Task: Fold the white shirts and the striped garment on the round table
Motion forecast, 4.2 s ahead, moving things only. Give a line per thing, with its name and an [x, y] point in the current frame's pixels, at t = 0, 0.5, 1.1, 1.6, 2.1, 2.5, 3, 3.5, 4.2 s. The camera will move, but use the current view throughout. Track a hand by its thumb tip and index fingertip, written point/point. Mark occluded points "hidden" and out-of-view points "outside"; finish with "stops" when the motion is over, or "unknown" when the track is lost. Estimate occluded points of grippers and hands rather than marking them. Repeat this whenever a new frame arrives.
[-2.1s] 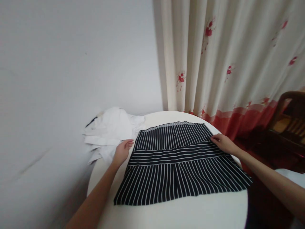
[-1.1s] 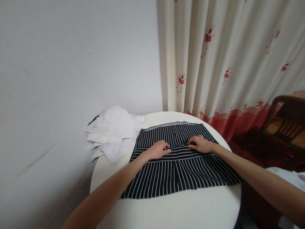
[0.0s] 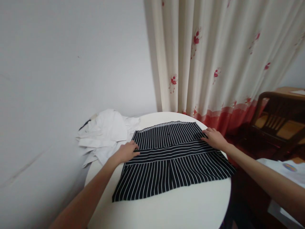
black and white striped garment: [170, 156] [172, 157] [172, 157] [172, 157] [172, 157] [172, 157] [172, 157] [174, 160] [176, 174]
left hand: [141, 151]/[140, 150] [172, 166]/[172, 154] [173, 165]/[173, 154] [180, 169]/[180, 156] [133, 187]/[134, 171] [125, 204]/[132, 185] [119, 201]/[129, 189] [120, 201]/[130, 193] [105, 190]/[107, 189]
right hand: [201, 137]/[201, 134] [180, 167]/[178, 153] [217, 153]/[218, 142] [183, 170]/[178, 157] [184, 170]/[181, 156] [196, 173]/[191, 158] [232, 179]/[221, 170] [235, 176]/[225, 168] [245, 165]/[240, 164]

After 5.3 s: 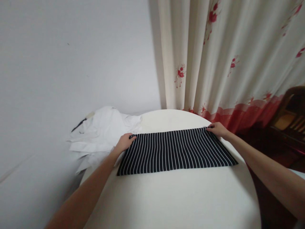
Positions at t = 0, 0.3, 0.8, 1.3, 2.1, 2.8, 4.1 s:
black and white striped garment: [174, 150] [174, 151] [174, 151] [174, 151] [174, 151] [174, 151] [175, 185]
left hand: [135, 136]/[134, 139] [155, 138]/[155, 130] [163, 142]/[161, 134] [154, 145]/[153, 137] [174, 143]/[175, 135] [139, 164]/[141, 152] [125, 164]/[114, 168]
right hand: [206, 128]/[206, 130] [197, 126]/[196, 121] [181, 138]/[182, 130] [197, 135]/[196, 127] [176, 143]/[174, 134] [213, 141]/[212, 134] unknown

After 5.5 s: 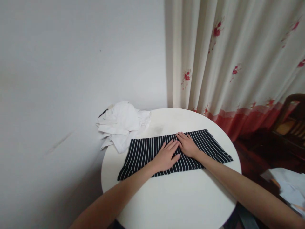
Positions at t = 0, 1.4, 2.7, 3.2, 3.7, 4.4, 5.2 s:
left hand: [179, 156]/[179, 143] [177, 148]/[176, 138] [138, 152]/[136, 145] [137, 151]/[134, 146] [136, 152]/[132, 146] [128, 157]/[126, 157] [128, 157]/[132, 145]
right hand: [178, 141]/[175, 134] [204, 137]/[208, 131] [170, 146]/[170, 137] [165, 155]/[164, 145] [163, 162]/[163, 150] [161, 162]/[161, 151] unknown

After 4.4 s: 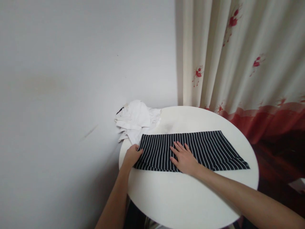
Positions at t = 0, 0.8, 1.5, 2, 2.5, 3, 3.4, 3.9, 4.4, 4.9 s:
black and white striped garment: [184, 151] [184, 152] [198, 153] [198, 151] [194, 144] [203, 146] [208, 147] [211, 147] [212, 148] [213, 150]
left hand: [141, 149]/[139, 150] [141, 149]/[144, 140] [194, 145]/[197, 136] [184, 140]/[182, 127] [170, 126]/[172, 123] [193, 145]/[197, 137] [194, 150]/[200, 144] [201, 163]/[210, 151] [192, 163]/[207, 152] [194, 163]/[207, 157]

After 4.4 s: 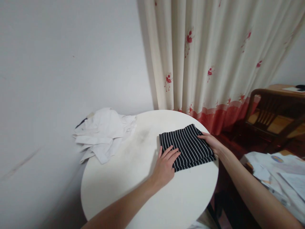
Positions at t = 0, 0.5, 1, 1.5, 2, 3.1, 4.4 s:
left hand: [169, 167]/[181, 153] [170, 167]/[182, 157] [180, 166]/[187, 155] [187, 144]/[187, 137] [182, 142]/[181, 135] [181, 164]/[183, 149] [173, 166]/[176, 148]
right hand: [197, 138]/[194, 133] [201, 142]/[198, 137] [204, 145]/[201, 135] [200, 138]/[199, 133] [190, 137]/[193, 131] [193, 136]/[196, 131] [193, 136]/[196, 131]

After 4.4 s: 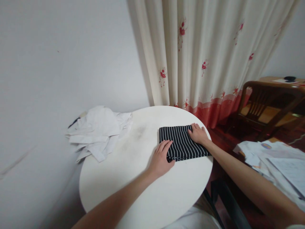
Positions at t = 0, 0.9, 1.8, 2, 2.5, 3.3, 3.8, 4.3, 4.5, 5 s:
black and white striped garment: [183, 142] [183, 142] [183, 142] [183, 142] [183, 142] [183, 142] [183, 142] [183, 142] [183, 142] [179, 133]
left hand: [170, 159]/[173, 142] [162, 158]/[173, 144] [181, 147]/[180, 138] [181, 147]/[180, 138] [175, 135]/[173, 129] [179, 137]/[179, 130] [169, 134]/[168, 129] [169, 163]/[171, 149] [169, 169]/[173, 153] [170, 149]/[177, 144]
right hand: [189, 130]/[192, 125] [189, 130]/[192, 125] [189, 130]/[192, 124] [189, 129]/[192, 122] [181, 137]/[184, 130] [181, 132]/[182, 126] [185, 131]/[188, 125] [191, 128]/[191, 123] [192, 141]/[191, 133] [190, 138]/[190, 131]

